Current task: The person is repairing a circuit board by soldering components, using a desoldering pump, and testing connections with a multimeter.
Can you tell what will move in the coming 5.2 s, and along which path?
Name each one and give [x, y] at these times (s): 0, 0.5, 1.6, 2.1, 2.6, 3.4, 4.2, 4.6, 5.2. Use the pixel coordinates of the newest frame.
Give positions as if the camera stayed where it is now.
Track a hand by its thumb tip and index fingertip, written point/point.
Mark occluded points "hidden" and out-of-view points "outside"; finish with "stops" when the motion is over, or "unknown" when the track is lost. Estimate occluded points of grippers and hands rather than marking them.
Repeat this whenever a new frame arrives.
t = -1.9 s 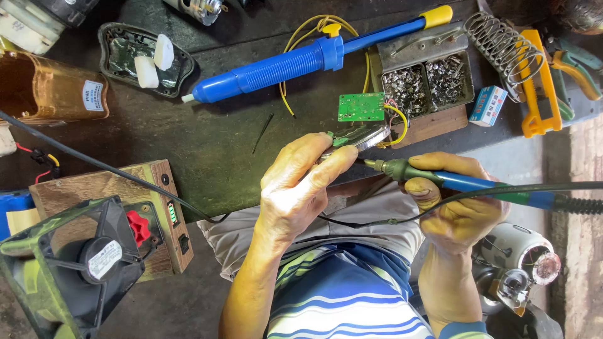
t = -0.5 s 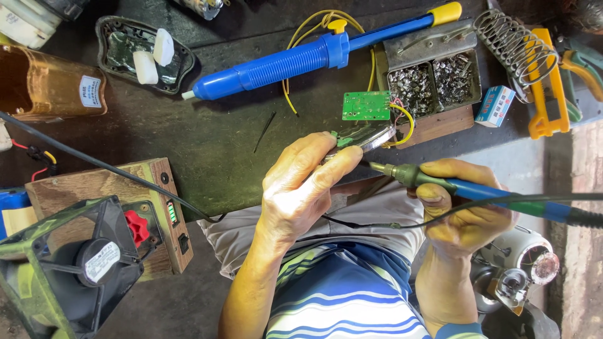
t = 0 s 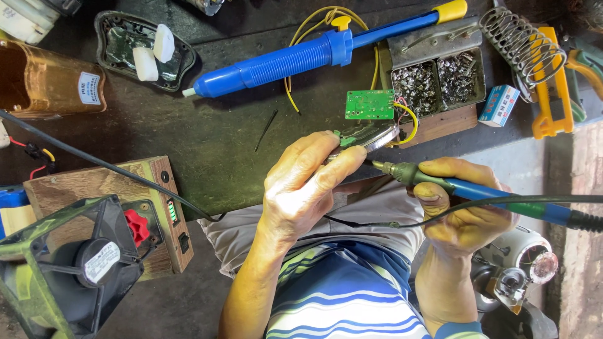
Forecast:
blue soldering iron: [464, 188] [467, 190] [461, 176] [462, 178] [459, 178] [455, 175] [457, 174] [455, 173] [464, 182]
black plastic cover with electronics and yellow wires: [364, 139] [364, 139] [366, 132] [366, 133] [366, 132] [365, 132] [366, 131] [365, 130] [366, 125]
left hand: [327, 160]/[356, 153] [326, 159]/[355, 153] [316, 151]/[351, 144] [318, 151]/[352, 145] [314, 156]/[351, 145] [314, 155]/[350, 144] [318, 151]/[350, 143] [315, 153]/[349, 142] [319, 150]/[348, 138]
right hand: [424, 187]/[435, 165] [434, 189]/[439, 166] [440, 172]/[435, 159] [444, 173]/[439, 162] [441, 176]/[436, 161] [436, 171]/[432, 160] [445, 171]/[439, 163] [442, 169]/[434, 158] [448, 188]/[440, 171]

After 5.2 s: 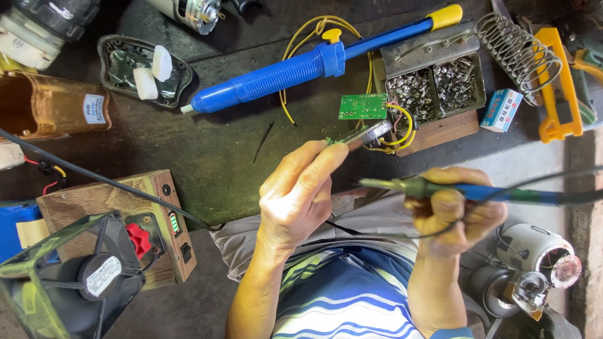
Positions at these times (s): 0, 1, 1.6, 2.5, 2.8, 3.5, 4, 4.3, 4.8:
blue soldering iron: [462, 192] [489, 242] [451, 228] [332, 205] [330, 201] [376, 241] [460, 265] [445, 268] [455, 262]
small green circuit board: [363, 107] hidden [368, 85] [371, 110] [371, 111] hidden hidden hidden [387, 152]
black plastic cover with electronics and yellow wires: [358, 137] [346, 143] [332, 135] [328, 127] [328, 128] [345, 151] [309, 180] [296, 179] [305, 188]
left hand: [313, 162]/[340, 151] [338, 176]/[317, 137] [312, 153]/[322, 147] [293, 146]/[299, 179] [295, 146]/[302, 178] [345, 185]/[330, 149] [319, 208]/[298, 199] [314, 208]/[288, 201] [384, 162]/[375, 117]
right hand: [444, 199]/[438, 181] [494, 251]/[497, 241] [391, 241]/[427, 242] [326, 206]/[315, 216] [326, 206]/[312, 214] [353, 246]/[357, 259] [426, 256]/[443, 265] [410, 264]/[430, 272] [418, 256]/[429, 266]

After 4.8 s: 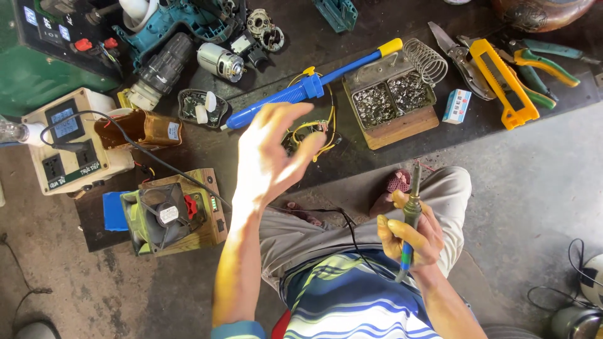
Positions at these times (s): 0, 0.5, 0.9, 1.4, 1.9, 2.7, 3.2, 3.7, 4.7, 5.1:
blue soldering iron: [411, 221] [393, 204] [365, 185] [336, 133] [331, 135] [330, 136] [328, 137] [327, 138] [347, 132] [343, 130]
small green circuit board: [322, 127] [296, 115] [271, 131] [288, 132] [290, 132] [293, 143] [294, 139] [289, 144] [298, 142] [297, 141]
left hand: [321, 134]/[311, 106] [274, 123]/[276, 111] [244, 151]/[257, 151] [275, 140]/[272, 127] [278, 141]/[277, 125] [284, 153]/[281, 142] [282, 161]/[276, 147] [278, 155]/[269, 141] [284, 163]/[272, 148] [288, 160]/[268, 134]
right hand: [381, 218]/[390, 226] [366, 202]/[372, 211] [335, 188]/[345, 193] [306, 134]/[318, 138] [300, 140]/[317, 142] [300, 143]/[316, 144] [299, 147]/[317, 147] [297, 149]/[315, 146] [321, 146]/[345, 142] [307, 147]/[339, 144]

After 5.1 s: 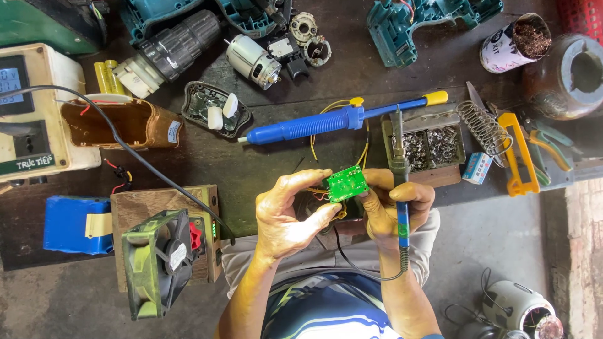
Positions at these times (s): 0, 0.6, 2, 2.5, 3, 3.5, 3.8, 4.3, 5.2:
blue soldering iron: [401, 183] [402, 184] [389, 217] [382, 218] [381, 221] [388, 220] [382, 222] stops
small green circuit board: [347, 184] [346, 186] [330, 167] stops
left hand: [338, 206]/[323, 173] [337, 207]/[317, 170] [325, 183]/[308, 153] [328, 181]/[319, 167] stops
right hand: [354, 190]/[393, 195] [356, 190]/[397, 198] [423, 235]/[391, 211] [364, 211]/[378, 209] [368, 213]/[378, 210] [374, 214]/[384, 212] [367, 213]/[379, 211] stops

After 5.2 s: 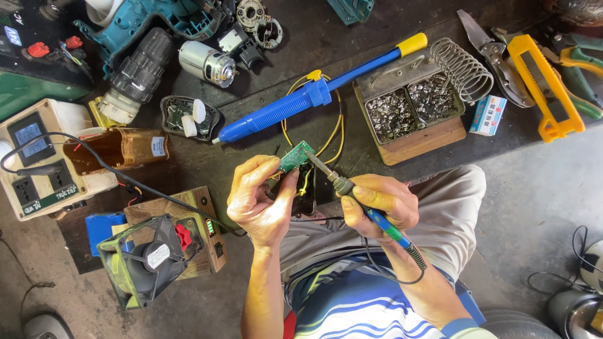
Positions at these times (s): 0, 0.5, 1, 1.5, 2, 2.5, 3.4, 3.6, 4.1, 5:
blue soldering iron: [360, 202] [369, 204] [362, 202] [360, 201] [361, 202] [374, 198] [359, 168] [355, 159] [359, 146] [366, 160]
small green circuit board: [296, 156] [295, 156] [297, 156] [298, 156] [299, 155] [297, 154] [301, 160] [306, 157] [310, 145] [319, 150]
left hand: [299, 169]/[278, 160] [297, 169]/[276, 160] [300, 168]/[279, 160] [299, 169]/[281, 162] [300, 170]/[281, 164] [298, 169]/[274, 155] [292, 186]/[280, 174] [296, 187]/[286, 175] [273, 187]/[277, 148] [288, 178]/[302, 172]
right hand: [343, 195]/[354, 193] [352, 201]/[358, 197] [344, 196]/[352, 195] [344, 199]/[352, 197] [346, 200]/[352, 198] [367, 201]/[368, 192] [320, 183]/[349, 159] [320, 177]/[349, 149] [322, 161]/[353, 134] [319, 170]/[362, 154]

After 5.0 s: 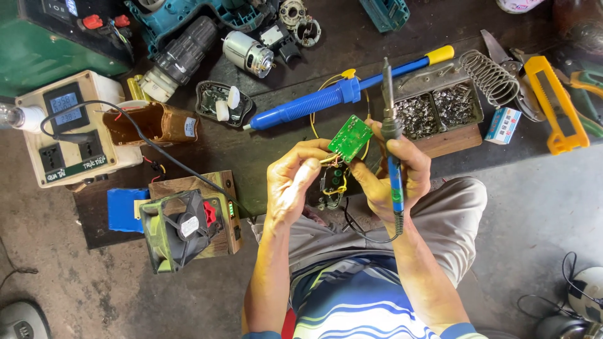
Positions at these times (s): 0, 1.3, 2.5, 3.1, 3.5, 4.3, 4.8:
blue soldering iron: [393, 151] [390, 160] [396, 155] [397, 173] [485, 229] hidden hidden
left hand: [319, 161]/[331, 158] [327, 161]/[324, 159] [316, 144]/[324, 126] [231, 258]/[191, 258] [230, 240]/[204, 246] [212, 260]/[169, 265] [30, 161]/[20, 142]
right hand: [346, 158]/[390, 144] [357, 157]/[385, 155] [362, 157]/[387, 145] [394, 186]/[399, 169] [487, 236]/[492, 226] unknown

